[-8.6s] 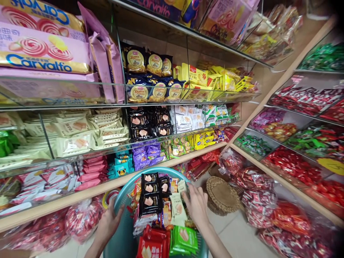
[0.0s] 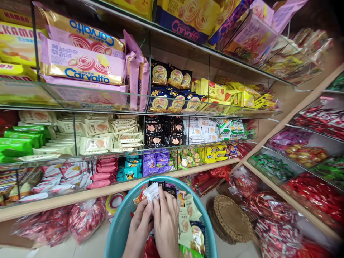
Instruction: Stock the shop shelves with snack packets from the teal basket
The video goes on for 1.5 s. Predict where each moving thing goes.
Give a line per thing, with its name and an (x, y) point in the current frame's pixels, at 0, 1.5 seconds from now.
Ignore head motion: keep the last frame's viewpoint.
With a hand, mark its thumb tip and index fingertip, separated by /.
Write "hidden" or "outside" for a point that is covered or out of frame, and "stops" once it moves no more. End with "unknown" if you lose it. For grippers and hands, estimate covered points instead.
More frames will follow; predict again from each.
small white snack packet: (152, 193) (132, 224)
small white snack packet: (154, 192) (132, 226)
left hand: (151, 202)/(151, 197) (129, 227)/(126, 213)
right hand: (156, 203)/(158, 186) (169, 209)/(167, 198)

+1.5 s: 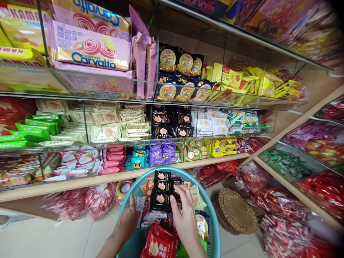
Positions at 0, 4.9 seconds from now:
small white snack packet: (140, 207) (136, 216)
right hand: (174, 196)/(173, 186) (213, 138)/(213, 132)

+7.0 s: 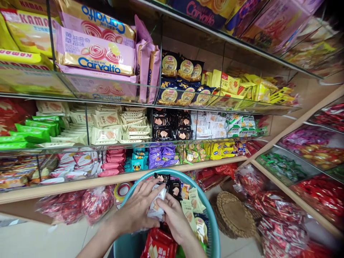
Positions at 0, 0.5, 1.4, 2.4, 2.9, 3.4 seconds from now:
bunch of white snack packets: (157, 205) (151, 210) (140, 213) (145, 210) (142, 207) (144, 207)
left hand: (156, 220)/(166, 185) (142, 220)/(160, 192) (130, 224)/(145, 196) (133, 222)/(146, 201) (139, 209)/(142, 197) (139, 207)/(142, 201)
right hand: (158, 199)/(157, 194) (151, 204)/(150, 198) (174, 199)/(171, 194) (174, 202)/(170, 199) stops

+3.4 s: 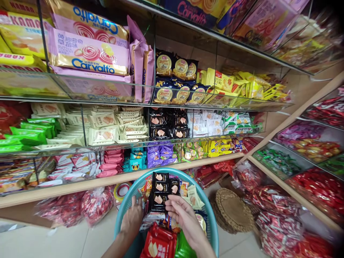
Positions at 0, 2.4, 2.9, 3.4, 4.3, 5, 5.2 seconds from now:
bunch of white snack packets: hidden hidden (203, 125) (199, 133) (153, 178) (158, 187) (159, 183)
right hand: (172, 200)/(169, 197) (200, 132)/(196, 124) (201, 131)/(199, 126) (201, 138)/(200, 134) (166, 180)/(164, 170) (166, 184)/(165, 178) (172, 184)/(171, 180)

